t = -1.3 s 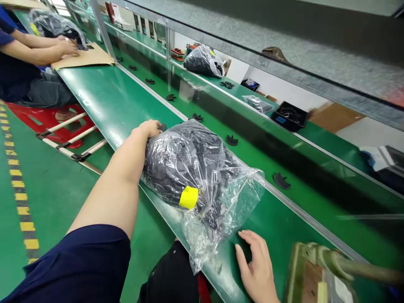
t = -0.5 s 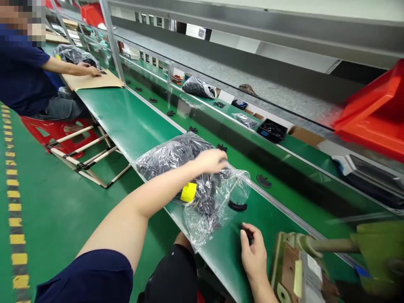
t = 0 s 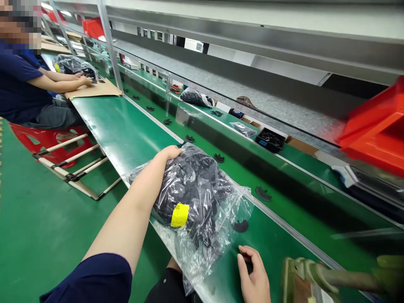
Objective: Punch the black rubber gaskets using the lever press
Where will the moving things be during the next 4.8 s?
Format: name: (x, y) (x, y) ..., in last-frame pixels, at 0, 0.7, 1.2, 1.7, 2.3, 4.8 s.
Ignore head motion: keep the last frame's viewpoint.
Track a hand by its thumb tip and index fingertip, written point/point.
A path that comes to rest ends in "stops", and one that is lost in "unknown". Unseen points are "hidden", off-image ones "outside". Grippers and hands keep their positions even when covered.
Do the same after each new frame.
clear plastic bag with yellow label: (193, 202) (193, 202) (193, 202) (193, 202) (200, 206) (195, 166)
pile of black rubber gaskets: (191, 189) (191, 189) (191, 189) (191, 189) (201, 198) (229, 216)
black curved rubber gasket: (181, 146) (181, 145) (181, 142) (244, 218) (243, 221) hidden
left hand: (183, 151)/(179, 154) (177, 153)/(179, 149) (181, 152)/(181, 151) (237, 213)/(235, 206) (181, 156)/(176, 159) unknown
right hand: (239, 255)/(239, 249) (237, 258)/(237, 252) (235, 257)/(236, 250) (237, 256)/(237, 248) (217, 216)/(220, 212) (230, 218)/(229, 216)

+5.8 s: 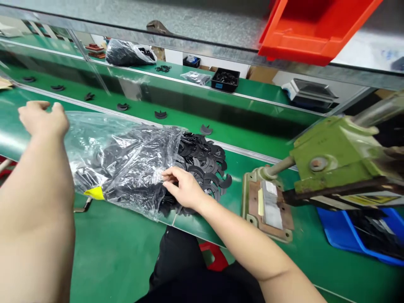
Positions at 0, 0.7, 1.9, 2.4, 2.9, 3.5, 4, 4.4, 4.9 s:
clear plastic bag with yellow label: (123, 160) (114, 165) stops
pile of black rubber gaskets: (180, 167) (180, 167) (189, 172) (187, 171) (192, 177) (194, 171) (187, 168) (187, 168) (190, 169)
left hand: (65, 104)/(51, 102) (183, 226)/(178, 206) (206, 213)/(200, 191) (208, 212)/(200, 190) (225, 212)/(215, 187) (228, 214)/(220, 189) (226, 209)/(219, 186) stops
right hand: (164, 183)/(161, 176) (200, 128)/(201, 124) (206, 146)/(209, 142) (189, 146)/(191, 139) (202, 162)/(204, 155) (219, 143)/(225, 141) (197, 137)/(202, 132) (196, 139)/(199, 135) (204, 134)/(207, 131)

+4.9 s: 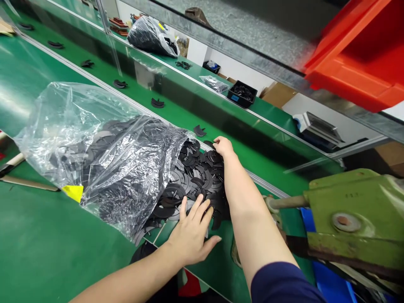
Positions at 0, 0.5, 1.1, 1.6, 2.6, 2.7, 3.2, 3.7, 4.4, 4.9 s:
pile of black rubber gaskets: (188, 179) (189, 180) (191, 179) (193, 178) (193, 180) (189, 180) (188, 184) (194, 188) stops
left hand: (218, 236)/(214, 209) (217, 236)/(214, 209) (217, 235)/(213, 209) (216, 236)/(213, 210) (216, 238)/(213, 213) (215, 239)/(212, 213) (216, 250)/(213, 220) (134, 245)/(129, 217) (168, 207)/(159, 183) (164, 231)/(150, 204)
right hand: (210, 143)/(214, 141) (206, 144)/(210, 141) (208, 151)/(212, 149) (219, 154)/(223, 152) (230, 175)/(235, 172) (229, 181)/(235, 178) (220, 211)/(225, 202) outside/(222, 298) unknown

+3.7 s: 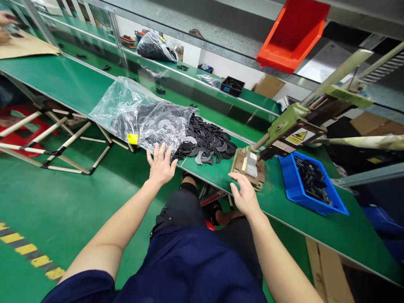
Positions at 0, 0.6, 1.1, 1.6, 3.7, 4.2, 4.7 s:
thin black strip: hidden hidden hidden hidden (307, 192) (317, 188) (331, 182)
left hand: (176, 160)/(171, 148) (191, 147)/(184, 135) (190, 158)/(181, 143) (201, 167)/(194, 154) (224, 177)/(227, 170) stops
right hand: (233, 184)/(227, 175) (231, 257)/(223, 227) unknown

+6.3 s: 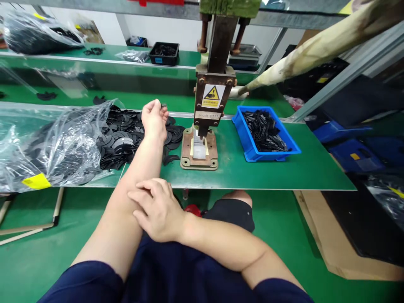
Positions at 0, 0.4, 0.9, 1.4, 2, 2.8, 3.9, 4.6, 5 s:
thin black strip: (163, 106) (143, 93) (169, 112) (199, 143) (200, 143) hidden hidden hidden hidden
black curved rubber gasket: (171, 158) (171, 158) (171, 158) (171, 158) (171, 158) (171, 158) (173, 156) (193, 144) (195, 142)
tape-wrapped press lever: (319, 49) (319, 49) (319, 49) (309, 54) (261, 122) (251, 132) (249, 130) (248, 131) (247, 133)
left hand: (156, 96)/(157, 100) (133, 88)/(139, 91) (168, 111)/(165, 112) (194, 143)/(197, 144) (195, 143)/(198, 144) (173, 162)/(171, 154) (170, 161)/(176, 153) (196, 137)/(190, 142) (201, 141)/(194, 140)
right hand: (139, 210)/(134, 196) (141, 238)/(130, 242) (173, 212)/(163, 215) unknown

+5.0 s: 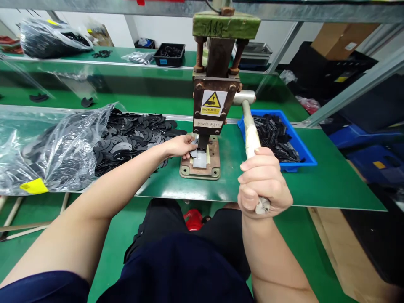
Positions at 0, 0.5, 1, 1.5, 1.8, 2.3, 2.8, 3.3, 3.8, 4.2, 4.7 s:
thin black strip: hidden hidden hidden hidden hidden hidden hidden hidden hidden (199, 184) (205, 197)
black curved rubber gasket: (194, 150) (196, 150) (196, 151) (196, 151) (196, 151) (196, 151) (196, 151) (196, 151) (191, 149) (189, 190) (192, 205)
dark grey curved rubber gasket: hidden hidden hidden hidden (174, 126) (186, 142) (190, 147) (191, 148) (186, 151) (179, 183) (186, 193)
tape-wrapped press lever: (252, 143) (253, 141) (247, 141) (247, 142) (247, 140) (246, 142) (243, 142) (243, 140) (338, 45) (323, 55) (323, 55)
left hand: (201, 148)/(194, 147) (202, 150)/(198, 148) (170, 148)/(169, 144) (171, 135)/(174, 128) (171, 137)/(176, 130) (187, 146)/(184, 146) (197, 147)/(188, 148) (197, 148)/(191, 149) (191, 147)/(185, 152) (188, 180)/(178, 184) (194, 195)/(184, 198)
right hand: (246, 188)/(243, 191) (247, 187)/(244, 189) (246, 187)/(243, 189) (244, 185)/(244, 188) (245, 185)/(245, 188) (244, 184)/(245, 187) (245, 185)/(245, 188) (246, 186)/(244, 190) (303, 94)/(376, 18) (190, 187)/(192, 180) (195, 199)/(198, 194)

